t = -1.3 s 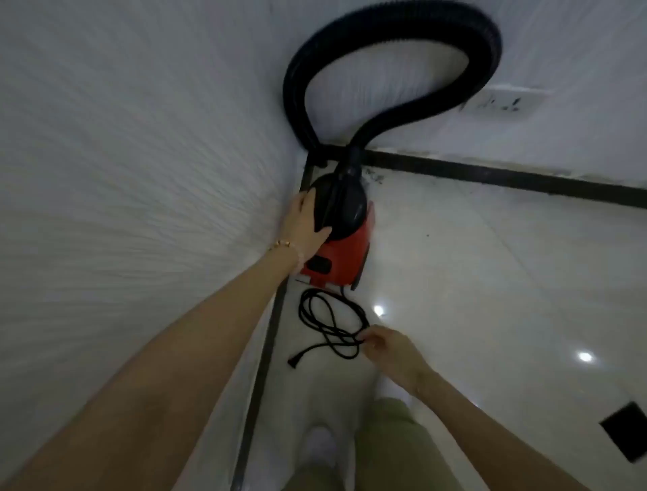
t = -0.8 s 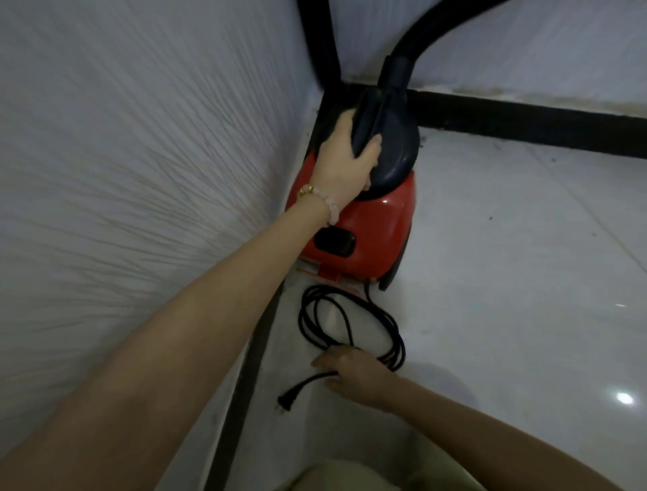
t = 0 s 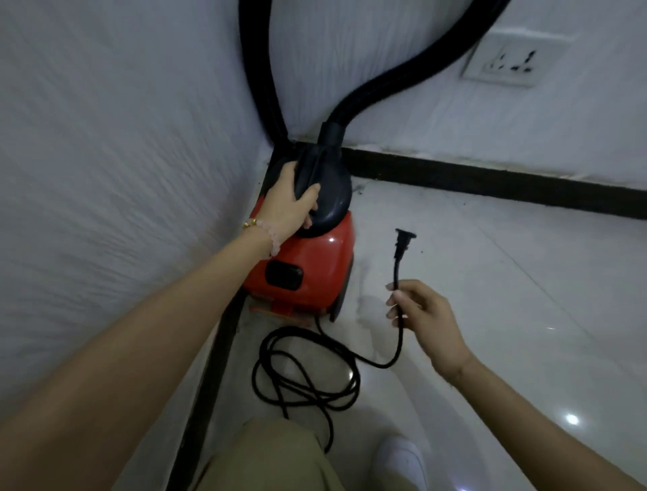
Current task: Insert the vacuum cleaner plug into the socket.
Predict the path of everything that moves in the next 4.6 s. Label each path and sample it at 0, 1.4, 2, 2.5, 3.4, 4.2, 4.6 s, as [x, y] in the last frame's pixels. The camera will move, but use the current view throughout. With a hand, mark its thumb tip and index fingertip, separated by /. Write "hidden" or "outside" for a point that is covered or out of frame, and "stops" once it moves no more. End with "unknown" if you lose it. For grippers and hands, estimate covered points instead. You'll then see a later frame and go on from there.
black power plug with cord: [403, 241] [523, 84] [529, 72] [527, 67] stops
left hand: [316, 182]/[310, 164] [315, 167]/[312, 150] [312, 174]/[309, 160] [316, 170]/[310, 163] [317, 167]/[309, 145] stops
right hand: [398, 292]/[388, 290] [510, 109]/[496, 112] [517, 91]/[502, 97] [513, 83]/[502, 86] [514, 81]/[507, 81] [512, 74]/[509, 74] [515, 72]/[508, 74]

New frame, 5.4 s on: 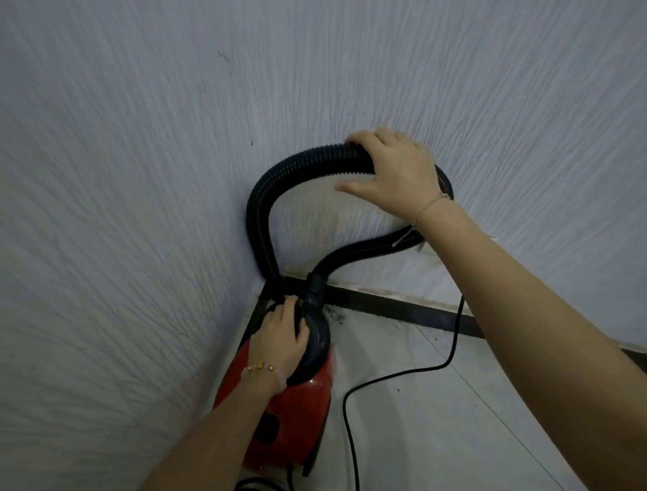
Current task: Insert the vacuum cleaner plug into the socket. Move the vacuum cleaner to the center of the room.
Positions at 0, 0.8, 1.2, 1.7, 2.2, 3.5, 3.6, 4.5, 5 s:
red and black vacuum cleaner: [287, 383] [292, 469] hidden hidden hidden hidden hidden hidden hidden
black ribbed vacuum hose: [359, 159] outside hidden hidden hidden hidden hidden hidden hidden
left hand: [303, 316]/[295, 294] [361, 428]/[318, 415] unknown
right hand: [334, 181]/[349, 138] outside unknown

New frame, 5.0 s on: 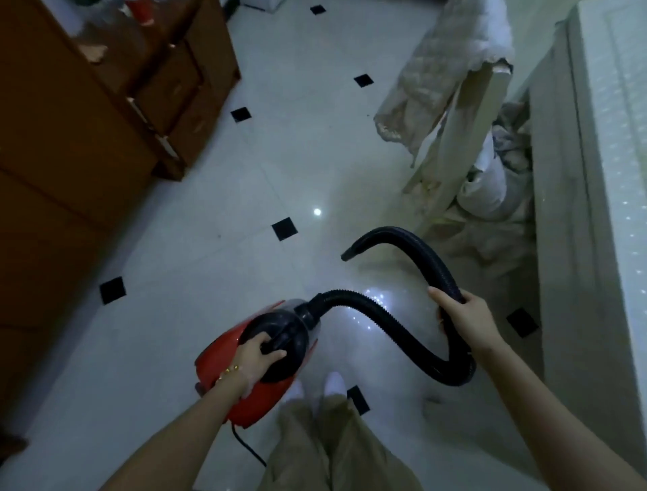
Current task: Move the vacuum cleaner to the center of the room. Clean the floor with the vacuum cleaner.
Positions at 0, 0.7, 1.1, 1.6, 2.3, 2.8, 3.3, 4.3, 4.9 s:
red and black vacuum cleaner: [259, 356] [304, 311] [317, 324] [319, 336] [315, 337] [315, 338] [323, 333] stops
black ribbed vacuum hose: [453, 309] [427, 320] [428, 336] [399, 346] [377, 337] [372, 338] [380, 336] [400, 357] [403, 355]
left hand: [285, 354]/[281, 349] [321, 318]/[317, 310] [335, 329]/[331, 319] [328, 344]/[325, 335] [304, 353]/[288, 338] [316, 356]/[289, 332] [315, 330]/[315, 324] [412, 344]/[406, 329] [416, 334]/[411, 321]
right hand: [428, 291]/[437, 307] [416, 315]/[417, 324] [416, 331]/[419, 338] [388, 346]/[393, 352] [368, 343]/[373, 347] [365, 345]/[371, 350] [370, 339]/[374, 343] [392, 370]/[393, 371] [395, 361]/[395, 363]

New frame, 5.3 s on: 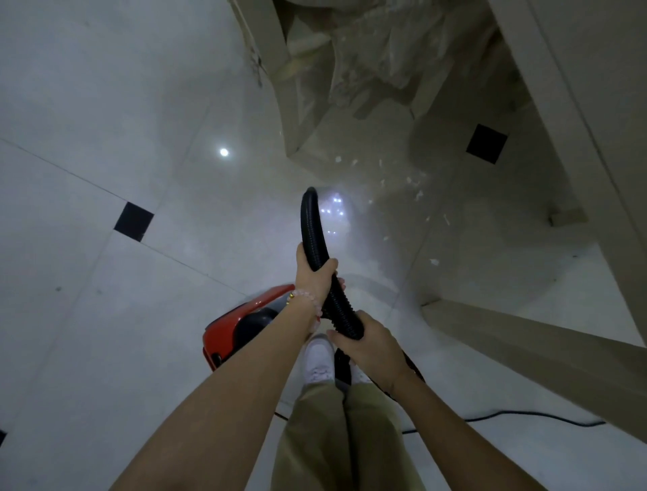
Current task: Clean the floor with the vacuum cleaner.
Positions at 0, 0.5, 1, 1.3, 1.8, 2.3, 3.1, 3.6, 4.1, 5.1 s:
black ribbed vacuum hose: [339, 309] [335, 306] [342, 295] [340, 285] [346, 264] [354, 270] [359, 300] [370, 302] [359, 305] [389, 300]
left hand: [336, 262]/[323, 245] [333, 262]/[316, 245] [348, 253]/[336, 231] [345, 246]/[332, 226] [352, 224]/[330, 204] [362, 236]/[351, 219] [368, 265]/[366, 247] [382, 268]/[381, 248] [361, 265]/[353, 251] [409, 275]/[407, 247]
right hand: [326, 330]/[339, 329] [322, 326]/[335, 327] [329, 310]/[337, 321] [332, 300]/[341, 312] [335, 267]/[340, 281] [344, 274]/[349, 296] [346, 311]/[354, 332] [360, 312]/[362, 330] [348, 315]/[355, 336] [379, 305]/[375, 327]

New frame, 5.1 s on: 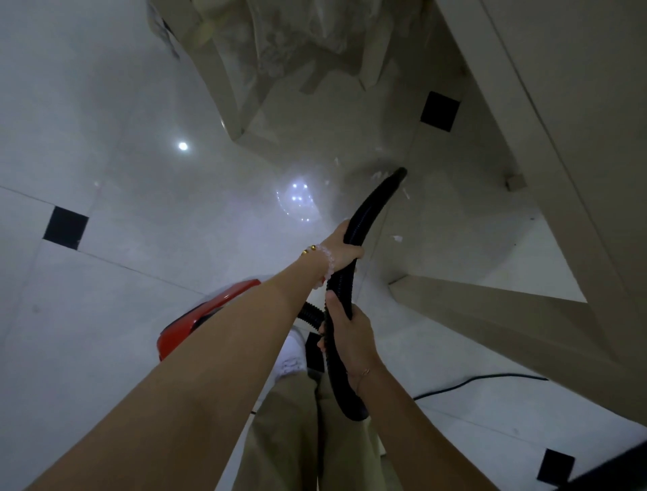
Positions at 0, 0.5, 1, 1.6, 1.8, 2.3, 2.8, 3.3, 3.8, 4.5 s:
black ribbed vacuum hose: [341, 283] [340, 280] [338, 286] [311, 301] [309, 310] [304, 334] [286, 333] [290, 344] [291, 350] [299, 325]
left hand: [360, 254]/[358, 224] [348, 232]/[327, 206] [355, 247]/[346, 223] [306, 249]/[287, 236] [304, 259]/[288, 248] [306, 278]/[300, 263] [275, 280]/[268, 269] [284, 286]/[277, 269] [292, 289]/[286, 272] [294, 274]/[283, 260]
right hand: [328, 290]/[326, 315] [328, 279]/[327, 304] [324, 289]/[322, 312] [296, 309]/[306, 332] [294, 319]/[301, 337] [288, 344]/[290, 352] [271, 348]/[279, 352] [275, 356]/[281, 356] [278, 365]/[286, 364] [283, 340]/[295, 356]

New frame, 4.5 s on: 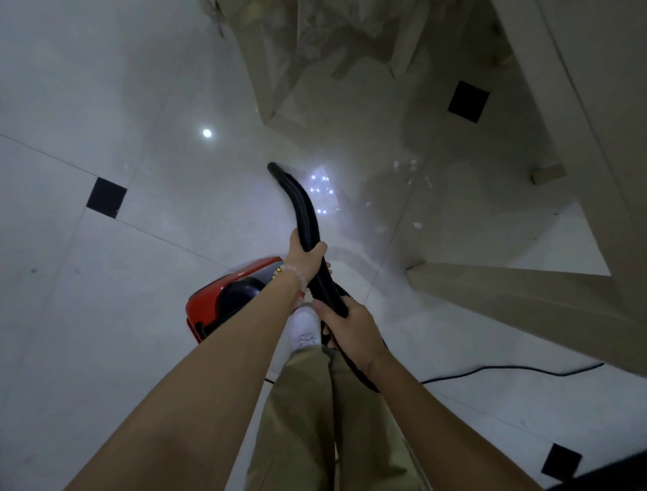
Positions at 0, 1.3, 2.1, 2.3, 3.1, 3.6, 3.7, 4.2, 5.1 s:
black ribbed vacuum hose: [325, 289] [328, 317] [333, 324] [335, 330] [350, 324] [353, 321] [353, 321] [347, 321] [361, 285]
left hand: [322, 243]/[311, 231] [332, 264]/[325, 252] [346, 272]/[339, 259] [346, 277]/[339, 265] [369, 286]/[365, 270] [380, 293]/[380, 273] [379, 291]/[381, 273] [360, 276]/[356, 257] [377, 248]/[373, 237]
right hand: [312, 297]/[320, 317] [315, 329]/[315, 332] [323, 338]/[325, 342] [320, 346]/[321, 350] [339, 344]/[338, 347] [340, 341]/[340, 346] [340, 339]/[340, 345] [335, 332]/[334, 339] [346, 290]/[350, 309]

